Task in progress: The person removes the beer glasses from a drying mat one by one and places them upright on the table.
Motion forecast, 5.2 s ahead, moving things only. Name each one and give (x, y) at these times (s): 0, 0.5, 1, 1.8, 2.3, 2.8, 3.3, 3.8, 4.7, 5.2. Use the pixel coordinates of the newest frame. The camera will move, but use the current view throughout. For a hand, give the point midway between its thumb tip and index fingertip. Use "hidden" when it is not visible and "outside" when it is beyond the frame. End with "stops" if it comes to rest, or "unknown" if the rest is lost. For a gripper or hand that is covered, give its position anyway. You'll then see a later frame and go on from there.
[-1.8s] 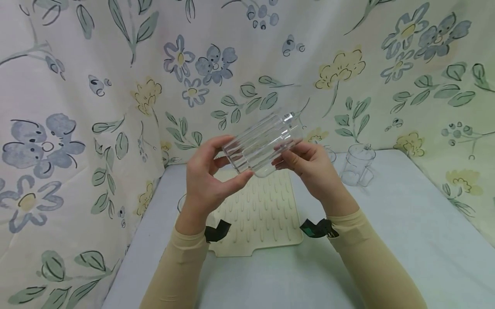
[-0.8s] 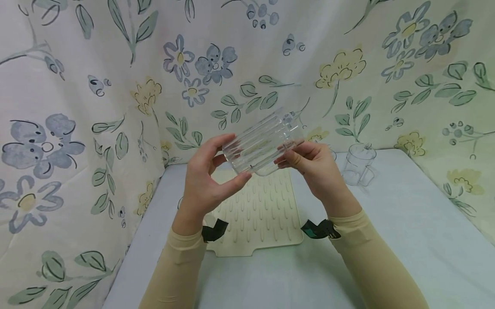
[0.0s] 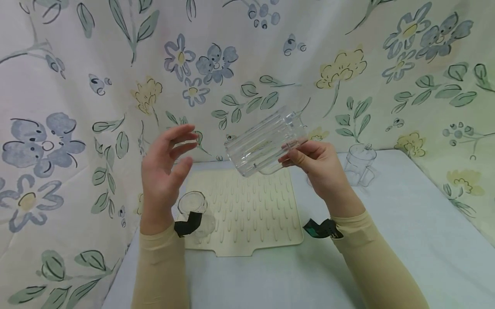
clear glass beer mug: (266, 142) (269, 141) (284, 131) (325, 115) (328, 112) (330, 112) (323, 119) (329, 128) (361, 159) (376, 175)
left hand: (187, 142) (160, 141) (159, 144) (165, 154) (175, 168) (182, 176) stops
right hand: (286, 154) (290, 151) (305, 144) (348, 127) (353, 125) (355, 125) (347, 131) (354, 139) (384, 166) (399, 185)

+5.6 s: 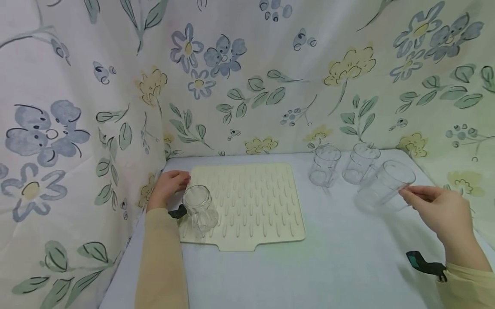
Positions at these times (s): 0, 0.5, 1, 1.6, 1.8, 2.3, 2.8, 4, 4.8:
clear glass beer mug: (384, 185) (384, 191) stops
right hand: (408, 193) (408, 199) (407, 205) (406, 204) (413, 196) (397, 164) (371, 147) (273, 158) (225, 174)

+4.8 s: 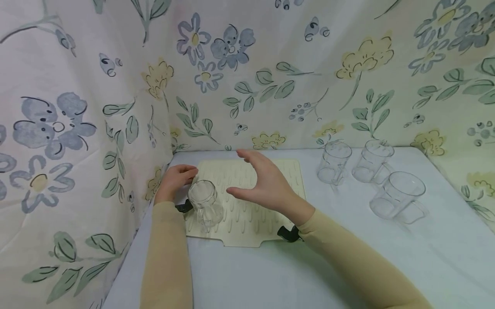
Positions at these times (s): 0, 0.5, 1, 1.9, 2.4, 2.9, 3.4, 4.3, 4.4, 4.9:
clear glass beer mug: (206, 203) (206, 203) (206, 203) (205, 204) (205, 203) (205, 201) (211, 190) (242, 168) (248, 166) (274, 158)
right hand: (231, 171) (210, 184) (203, 192) (201, 197) (201, 197) (202, 194) (207, 184) (242, 164) (249, 162) (276, 155)

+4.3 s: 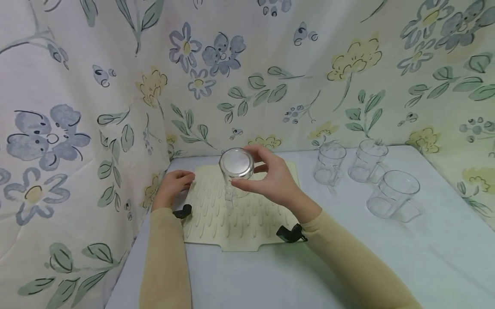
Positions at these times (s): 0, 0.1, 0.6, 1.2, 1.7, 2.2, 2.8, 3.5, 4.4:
clear glass beer mug: (237, 172) (243, 170) (269, 161) (287, 155) (289, 154) (288, 155) (286, 160) (275, 168) (271, 172)
left hand: (192, 175) (192, 175) (189, 170) (172, 147) (163, 135) (176, 133) (202, 140) (258, 160) (275, 171)
right hand: (236, 168) (242, 166) (268, 158) (287, 150) (290, 151) (287, 155) (282, 162) (271, 170) (269, 172)

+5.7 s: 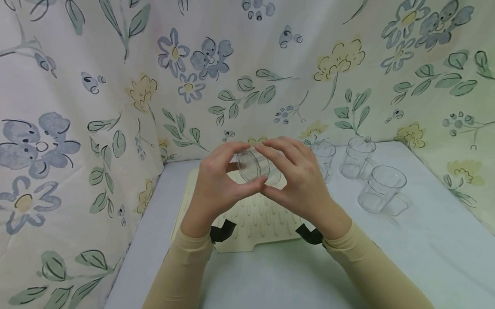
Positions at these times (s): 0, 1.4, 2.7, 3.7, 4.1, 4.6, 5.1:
clear glass beer mug: (258, 165) (264, 138) (270, 143) (290, 138) (302, 137) (321, 136) (335, 139)
left hand: (260, 164) (243, 151) (244, 157) (204, 141) (190, 140) (183, 140) (182, 144)
right hand: (256, 165) (280, 156) (291, 160) (314, 156) (328, 156) (347, 155) (360, 158)

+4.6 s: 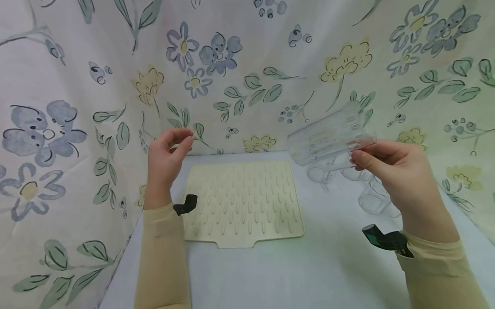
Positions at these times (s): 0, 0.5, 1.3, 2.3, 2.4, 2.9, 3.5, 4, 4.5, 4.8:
clear glass beer mug: (329, 136) (343, 139) (360, 148) (360, 167) (360, 169) (353, 178) (350, 187) (345, 191) stops
left hand: (190, 135) (187, 139) (192, 154) (193, 160) (193, 160) (193, 161) stops
right hand: (355, 155) (367, 158) (382, 168) (379, 181) (377, 183) (370, 189) (366, 195) (360, 200) (357, 202) (356, 204)

